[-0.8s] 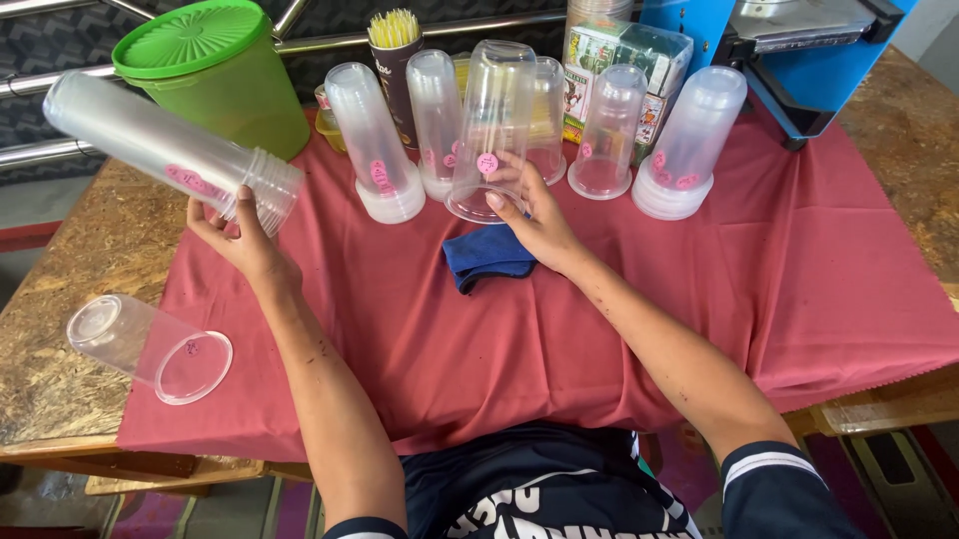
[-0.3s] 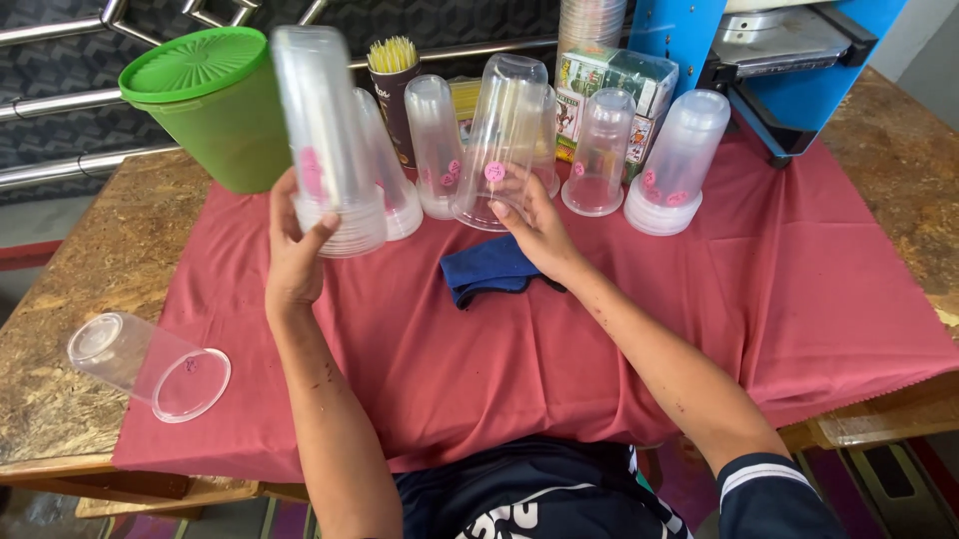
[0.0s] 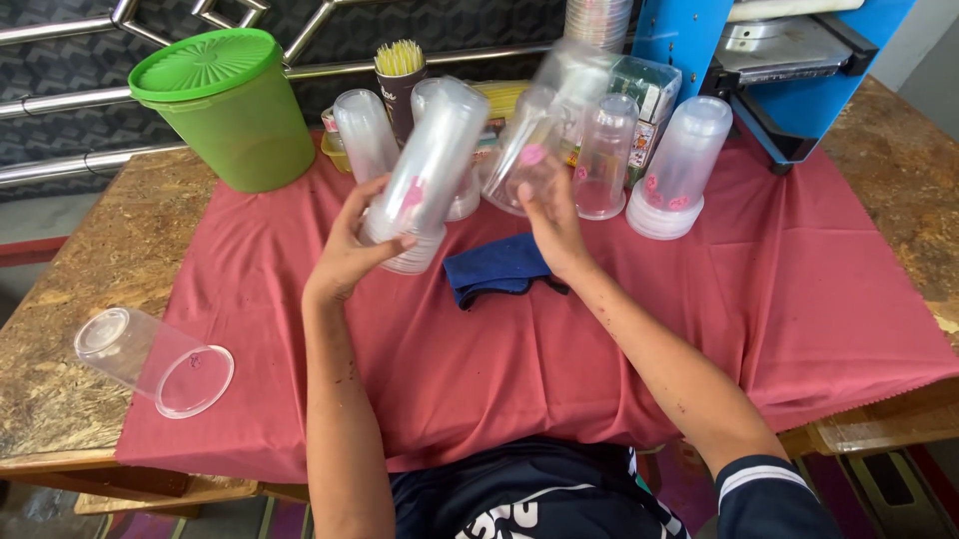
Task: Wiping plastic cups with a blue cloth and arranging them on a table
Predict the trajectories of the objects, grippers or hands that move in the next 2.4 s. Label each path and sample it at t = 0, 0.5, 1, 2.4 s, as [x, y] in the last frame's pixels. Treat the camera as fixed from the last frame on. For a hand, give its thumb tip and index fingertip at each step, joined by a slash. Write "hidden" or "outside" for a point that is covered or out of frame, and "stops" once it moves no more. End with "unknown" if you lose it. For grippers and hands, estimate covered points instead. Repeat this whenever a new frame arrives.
stack of clear plastic cups: [427, 177] [466, 203] [475, 198] [485, 193]
clear plastic cup with pink sticker: [548, 129] [618, 106] [522, 155] [506, 169]
left hand: [414, 245]/[384, 179] [444, 267]/[428, 194] [460, 254]/[425, 176] [469, 254]/[435, 176]
right hand: [520, 185]/[534, 149] [576, 164]/[591, 138] [494, 208]/[505, 176] [475, 229]/[496, 192]

